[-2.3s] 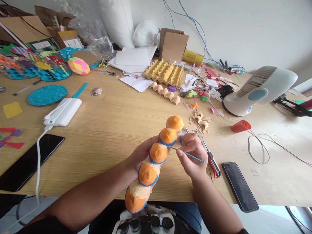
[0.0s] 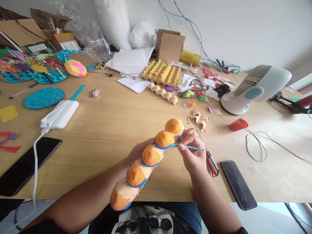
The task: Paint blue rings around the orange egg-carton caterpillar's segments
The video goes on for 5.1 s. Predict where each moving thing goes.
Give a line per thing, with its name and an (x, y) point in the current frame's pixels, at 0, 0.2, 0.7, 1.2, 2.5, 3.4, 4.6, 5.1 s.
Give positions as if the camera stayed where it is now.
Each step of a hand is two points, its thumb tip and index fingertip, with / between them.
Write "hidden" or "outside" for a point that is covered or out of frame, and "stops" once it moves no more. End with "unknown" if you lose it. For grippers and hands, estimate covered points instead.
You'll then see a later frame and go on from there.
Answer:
orange egg-carton caterpillar: (147, 162) (149, 162) (161, 150) (167, 156) (163, 150) stops
thin blue sculpting tool: (189, 147) (190, 146) (186, 143) (183, 141) hidden hidden hidden hidden
left hand: (158, 137)/(157, 146) (159, 136)/(157, 145) (160, 131)/(163, 134) (159, 134)/(164, 137) (159, 134)/(166, 132) (158, 134)/(161, 133) stops
right hand: (178, 144)/(180, 148) (181, 143)/(184, 146) (175, 132)/(169, 133) (172, 136)/(171, 136) (173, 134)/(170, 136) (170, 142)/(169, 145) (171, 139)/(169, 144) (170, 139)/(168, 144)

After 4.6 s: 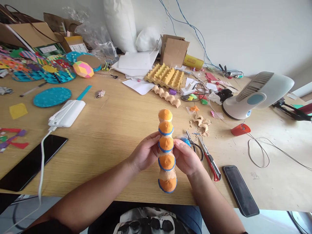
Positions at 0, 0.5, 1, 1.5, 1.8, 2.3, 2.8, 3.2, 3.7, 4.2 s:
orange egg-carton caterpillar: (166, 150) (166, 150) (167, 157) (169, 162) (169, 163) (168, 164) (165, 162) (165, 153) (163, 148) (162, 149)
left hand: (162, 135)/(167, 135) (162, 135)/(166, 135) (166, 139)/(172, 138) (166, 140)/(167, 143) (165, 140)/(166, 145) (163, 138)/(164, 144) (163, 138)/(165, 141) (164, 134)/(166, 136) (162, 135)/(161, 125) (155, 134)/(161, 126)
right hand: (174, 141)/(172, 147) (174, 142)/(171, 147) (179, 139)/(175, 139) (177, 140)/(173, 140) (177, 141)/(173, 141) (176, 142)/(172, 142) (175, 141)/(172, 142) (175, 137)/(171, 136) (169, 138)/(168, 132) (168, 139)/(168, 132)

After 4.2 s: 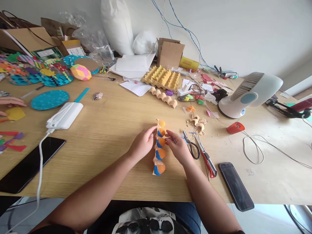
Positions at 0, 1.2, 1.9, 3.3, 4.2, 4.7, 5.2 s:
orange egg-carton caterpillar: (160, 148) (155, 151) (155, 158) stops
thin blue sculpting tool: hidden (191, 127) (175, 129) (173, 132) (169, 133) stops
small plastic bag of blue clay: hidden (182, 138) (169, 137) (168, 140) (167, 142) stops
left hand: (153, 134)/(158, 126) (149, 137)/(155, 132) (160, 134)/(163, 132) (163, 137)/(162, 140) (168, 147)/(163, 147) (163, 140)/(160, 143) (164, 143)/(161, 149)
right hand: (165, 139)/(165, 131) (179, 136)/(184, 133) (166, 139)/(169, 133) (167, 144)/(166, 145) stops

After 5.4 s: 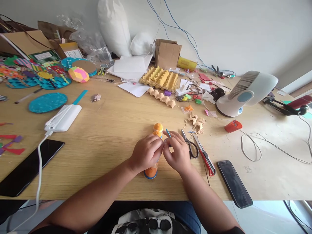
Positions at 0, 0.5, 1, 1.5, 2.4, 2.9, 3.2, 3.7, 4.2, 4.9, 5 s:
thin blue sculpting tool: (169, 133) (166, 135) (173, 129) (175, 126) (176, 127) (173, 128) hidden hidden hidden (172, 128) (172, 129)
small plastic bag of blue clay: (164, 142) (164, 143) (166, 141) (169, 139) (169, 139) (169, 142) (168, 146) (169, 145) (171, 139) (168, 139) (167, 143)
small piece of blue clay: hidden hidden hidden hidden hidden hidden hidden hidden (150, 128) (154, 130) (155, 131)
left hand: (162, 144)/(162, 150) (159, 143)/(156, 152) (159, 135)/(158, 142) (161, 139)/(162, 137) (162, 140)/(165, 137) (164, 142)/(164, 141) (162, 143)/(164, 143) (163, 144)/(167, 142) (148, 129)/(150, 128) (159, 138)/(155, 129) (159, 139)/(156, 129)
right hand: (165, 144)/(164, 148) (164, 145)/(162, 150) (160, 146)/(163, 134) (166, 141)/(166, 133) (168, 138)/(169, 136) (166, 142)/(168, 139) (167, 140)/(163, 140) (167, 142)/(165, 142) (171, 135)/(172, 137) (164, 143)/(165, 137) (165, 142)/(164, 139)

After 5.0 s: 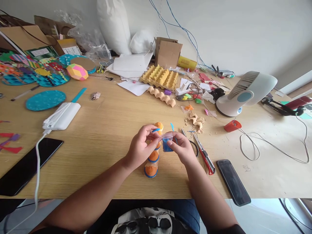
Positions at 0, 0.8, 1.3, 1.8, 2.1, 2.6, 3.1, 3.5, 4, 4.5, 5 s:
thin blue sculpting tool: (173, 128) (173, 129) (182, 128) (176, 133) (178, 132) (168, 133) (170, 131) stops
small plastic bag of blue clay: (168, 142) (167, 144) hidden hidden hidden (182, 136) stops
small piece of blue clay: (156, 130) (155, 132) (159, 134) (165, 140) (165, 139) (165, 142) stops
left hand: (160, 138)/(156, 128) (161, 140)/(155, 132) (160, 136)/(160, 134) (161, 135)/(166, 141) (160, 137)/(168, 140) (164, 143)/(167, 139) (164, 144)/(169, 135) (164, 143)/(167, 141) (165, 144)/(168, 139) (166, 145)/(167, 142) (165, 145)/(168, 141)
right hand: (166, 141)/(165, 138) (168, 139)/(165, 140) (177, 135)/(175, 138) (164, 144)/(162, 137) (168, 141)/(165, 137) (168, 139)/(164, 148) (167, 141)/(166, 143) (171, 138)/(166, 147) (166, 141)/(166, 148) (166, 144)/(168, 148) (168, 142)/(165, 146)

